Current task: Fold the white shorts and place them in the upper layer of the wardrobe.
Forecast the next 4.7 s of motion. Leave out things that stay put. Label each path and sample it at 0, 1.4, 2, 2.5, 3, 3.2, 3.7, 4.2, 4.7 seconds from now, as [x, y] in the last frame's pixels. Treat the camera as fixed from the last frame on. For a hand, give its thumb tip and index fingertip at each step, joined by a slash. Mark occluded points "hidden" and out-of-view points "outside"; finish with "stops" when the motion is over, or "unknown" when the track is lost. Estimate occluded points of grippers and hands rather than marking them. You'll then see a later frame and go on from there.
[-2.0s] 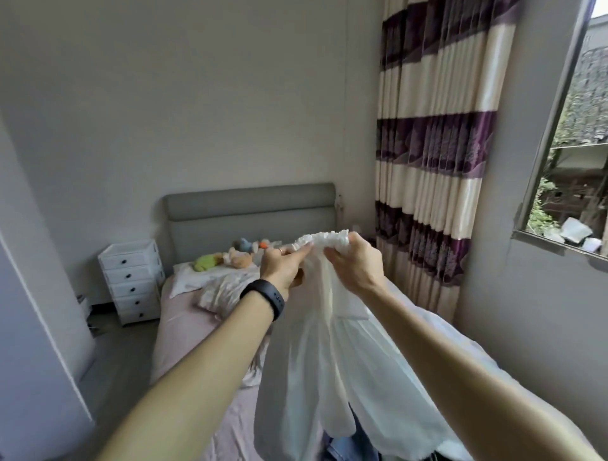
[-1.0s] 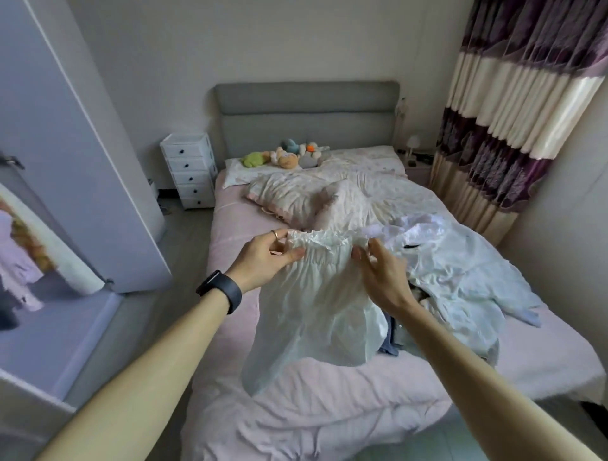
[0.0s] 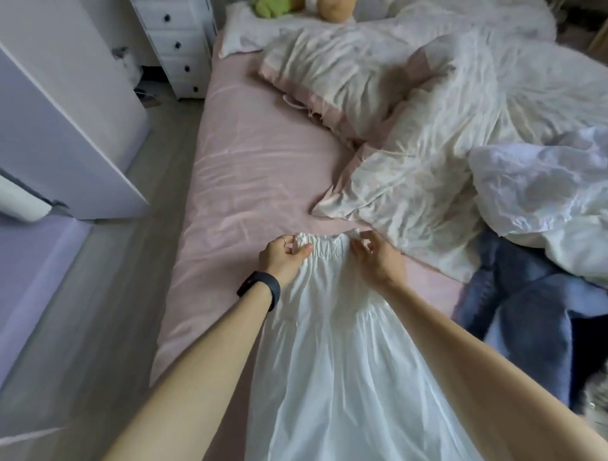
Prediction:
white shorts: [337, 361] [369, 457] [333, 358] [330, 324] [327, 326] [323, 327] [298, 331] [262, 344] [274, 343]
left hand: [314, 242]/[299, 235] outside [226, 320]/[224, 326] [319, 343]/[312, 306] [430, 436]/[397, 361] [426, 406]/[411, 369] [330, 363]/[326, 353] [213, 366]/[181, 347] [242, 327]/[228, 311]
right hand: [353, 238]/[358, 236] outside [434, 312]/[433, 305] [341, 328]/[347, 298] [402, 287]/[439, 279] [396, 300]/[405, 299] [312, 267]/[327, 264] [252, 330]/[247, 303] [277, 327]/[319, 299]

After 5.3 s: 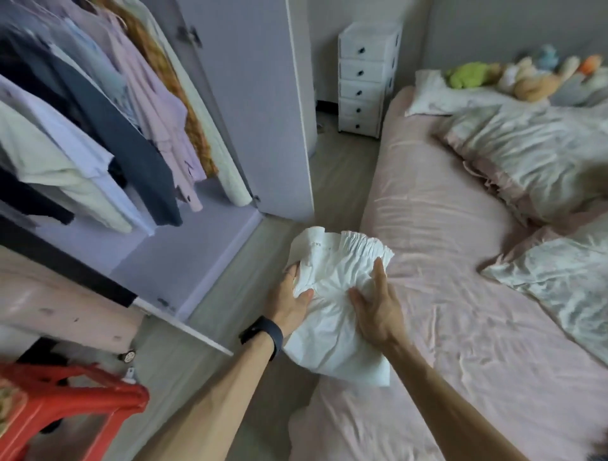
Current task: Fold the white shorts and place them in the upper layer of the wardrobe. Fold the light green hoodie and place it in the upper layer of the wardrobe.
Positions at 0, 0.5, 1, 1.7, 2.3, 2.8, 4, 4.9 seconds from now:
white shorts: [337, 302] [178, 150] outside outside outside outside hidden hidden
left hand: [311, 289]/[299, 262] [106, 124]/[88, 61] outside outside outside outside [300, 360]/[297, 404] outside
right hand: [353, 288]/[380, 258] [167, 121]/[153, 45] outside outside outside outside [179, 332]/[183, 365] unknown

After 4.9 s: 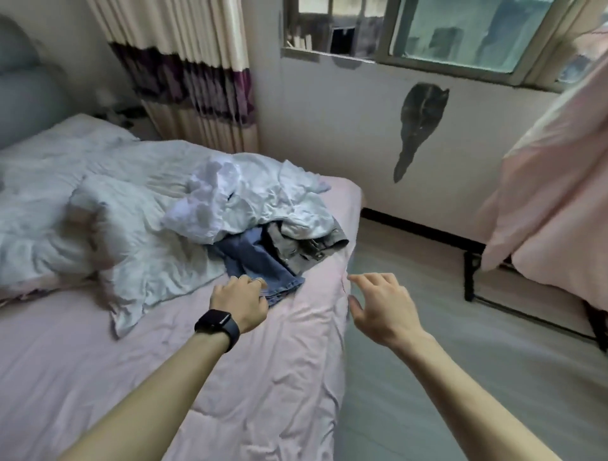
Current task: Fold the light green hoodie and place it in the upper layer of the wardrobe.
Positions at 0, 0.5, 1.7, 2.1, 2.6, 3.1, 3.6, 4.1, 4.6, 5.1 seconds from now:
light green hoodie: [275, 198] [275, 198] [310, 80] [419, 102] [357, 259] [193, 361] [224, 379] [247, 260] [246, 260] [268, 211]
left hand: [263, 295]/[266, 283] [275, 221]/[270, 216] [267, 57]/[261, 50] outside [177, 213]/[156, 202] [78, 361]/[48, 369] [251, 346]/[229, 340] [250, 271]/[230, 266] [265, 229]/[261, 214] [287, 196]/[278, 190]
right hand: [349, 296]/[349, 273] [327, 211]/[327, 199] [329, 38]/[331, 43] outside [242, 80]/[235, 102] [136, 289]/[139, 279] [276, 323]/[283, 308] [263, 191]/[256, 187] [294, 217]/[299, 219] [313, 181]/[313, 176]

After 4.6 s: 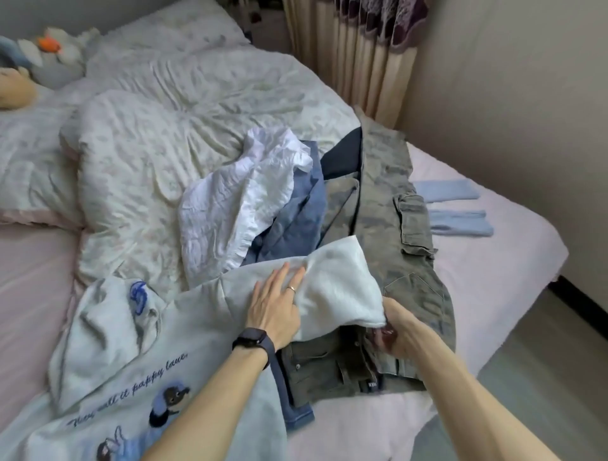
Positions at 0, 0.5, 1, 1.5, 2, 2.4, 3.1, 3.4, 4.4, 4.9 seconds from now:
light green hoodie: [176, 390] [230, 353] [240, 341] outside outside outside outside outside outside [164, 459]
left hand: [289, 300]/[301, 264] [359, 269]/[352, 237] [393, 280]/[383, 253] [210, 380]/[197, 344] outside outside outside outside [87, 448]/[95, 407] [99, 460]/[89, 430]
right hand: [364, 301]/[370, 314] [442, 269]/[451, 262] [428, 283]/[420, 282] [246, 288]/[258, 288] outside/[104, 424] outside outside outside [158, 340]/[157, 343] [209, 381]/[216, 348]

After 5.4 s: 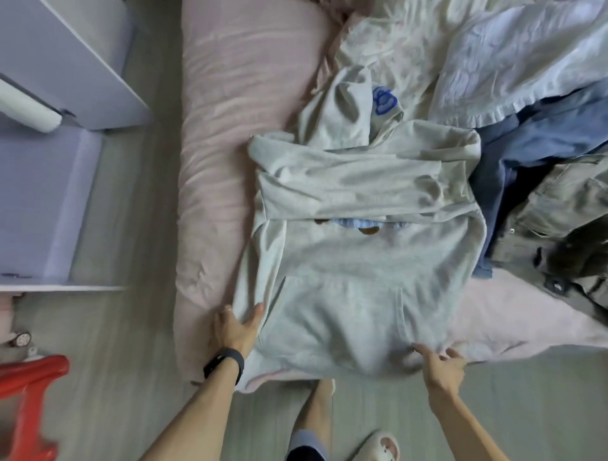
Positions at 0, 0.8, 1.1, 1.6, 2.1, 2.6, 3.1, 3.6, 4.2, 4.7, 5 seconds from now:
light green hoodie: [356, 247] [395, 359] [391, 282] [374, 234] [371, 233] [363, 191] [370, 238] [368, 238] [375, 238] [325, 251] [303, 252]
left hand: [264, 305]/[234, 313] [230, 410]/[230, 392] [253, 262]/[253, 262] [280, 205]/[256, 194] [306, 180]/[291, 188] [300, 119]/[301, 117] [322, 248]/[315, 252] [370, 239]/[358, 213] [462, 293]/[448, 257] [293, 293]/[287, 284] [258, 283]/[233, 267]
right hand: [404, 344]/[426, 353] [607, 434]/outside [522, 252]/[523, 251] [462, 170]/[473, 170] [407, 172]/[413, 170] [409, 107]/[405, 103] [433, 234]/[420, 234] [408, 195]/[404, 183] [454, 168]/[463, 164] [294, 179]/[296, 179] [244, 215]/[247, 207]

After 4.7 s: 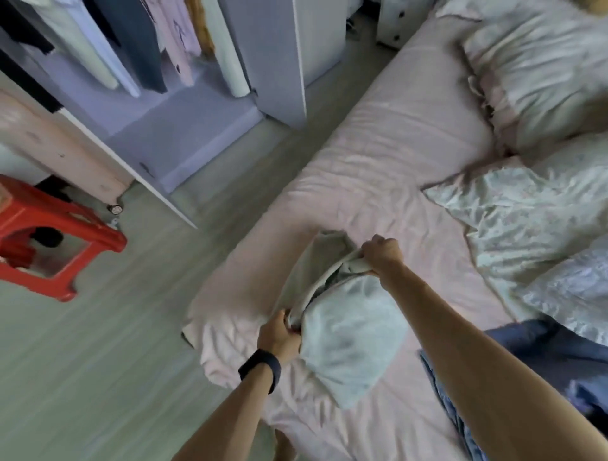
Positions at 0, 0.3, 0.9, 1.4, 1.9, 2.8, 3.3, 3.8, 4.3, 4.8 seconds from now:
light green hoodie: [347, 318] [330, 305] [331, 305] [336, 303] [330, 300] outside outside outside outside outside
left hand: [298, 329]/[299, 318] [281, 301]/[274, 274] [293, 293]/[296, 269] [334, 291]/[331, 251] [312, 294]/[335, 261] outside outside outside outside outside
right hand: [365, 247]/[367, 247] [309, 244]/[316, 239] [318, 262]/[324, 243] [350, 310]/[393, 289] [347, 315]/[356, 279] outside outside outside outside outside

